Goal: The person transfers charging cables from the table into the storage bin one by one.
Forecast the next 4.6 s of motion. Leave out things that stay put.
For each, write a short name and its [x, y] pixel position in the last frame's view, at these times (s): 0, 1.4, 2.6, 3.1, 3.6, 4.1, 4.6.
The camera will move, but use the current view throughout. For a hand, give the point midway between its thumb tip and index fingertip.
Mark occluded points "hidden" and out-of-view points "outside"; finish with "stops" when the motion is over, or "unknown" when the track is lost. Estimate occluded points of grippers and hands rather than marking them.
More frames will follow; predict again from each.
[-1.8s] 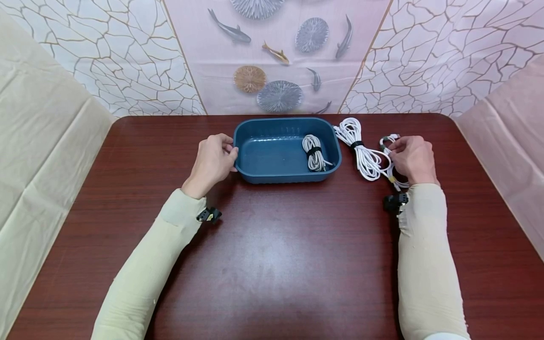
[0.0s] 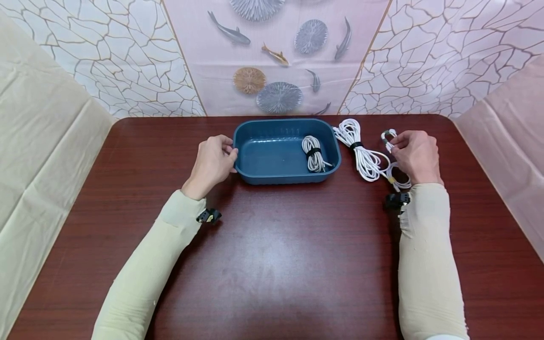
short white USB charging cable: [389, 139] [389, 132] [385, 128] [381, 128] [377, 127] [374, 125] [370, 124]
right hand: [398, 147] [398, 140] [394, 136] [391, 136] [386, 135] [384, 134] [380, 132]

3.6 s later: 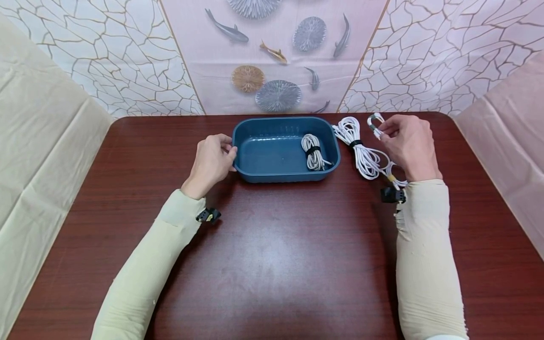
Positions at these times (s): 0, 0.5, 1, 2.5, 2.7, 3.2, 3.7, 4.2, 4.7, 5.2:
short white USB charging cable: [377, 125] [373, 123] [369, 122] [362, 121] [361, 121] [358, 120] [355, 120] [352, 121] [349, 121] [346, 122]
right hand: [385, 133] [383, 132] [379, 130] [371, 130] [371, 130] [369, 130] [367, 131] [365, 131] [362, 131] [360, 131]

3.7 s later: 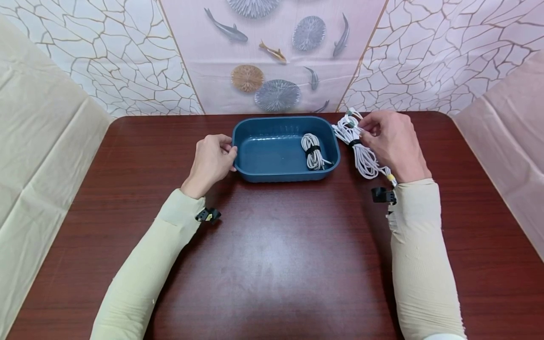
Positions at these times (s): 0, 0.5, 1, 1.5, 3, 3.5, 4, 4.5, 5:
short white USB charging cable: [354, 120] [351, 120] [348, 120] [345, 121] [340, 123] [337, 123] [335, 122] [332, 123] [330, 124]
right hand: [366, 131] [364, 130] [361, 131] [359, 131] [355, 131] [353, 132] [351, 132] [348, 133] [345, 134]

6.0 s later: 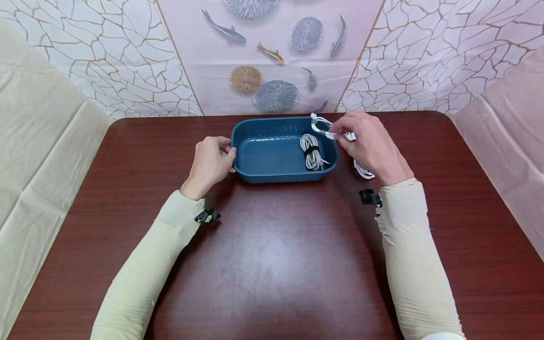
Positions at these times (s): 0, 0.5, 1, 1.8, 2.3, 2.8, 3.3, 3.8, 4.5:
short white USB charging cable: [322, 126] [320, 126] [317, 127] [308, 133] [306, 134] [303, 138] [300, 141] [297, 143] [294, 147]
right hand: [339, 135] [336, 135] [333, 136] [326, 139] [324, 140] [322, 142] [319, 144] [316, 145] [311, 149]

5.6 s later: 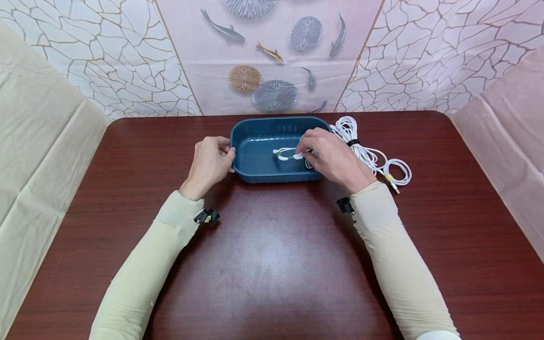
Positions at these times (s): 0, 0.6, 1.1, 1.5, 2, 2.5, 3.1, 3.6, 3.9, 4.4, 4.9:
short white USB charging cable: [287, 153] [285, 157] [284, 160] [283, 163] [284, 164] stops
right hand: [305, 154] [302, 158] [300, 161] [299, 164] [300, 166] [300, 168] [301, 168] stops

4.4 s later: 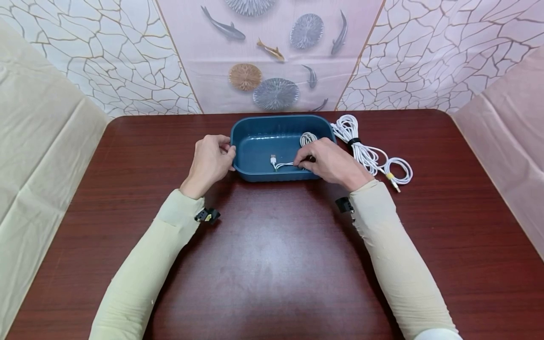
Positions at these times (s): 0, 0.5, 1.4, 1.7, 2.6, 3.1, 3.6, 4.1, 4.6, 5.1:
right hand: [302, 166] [305, 165] [310, 162] [312, 161] [321, 156] [327, 154] [332, 153] [339, 151] [346, 150] [354, 147]

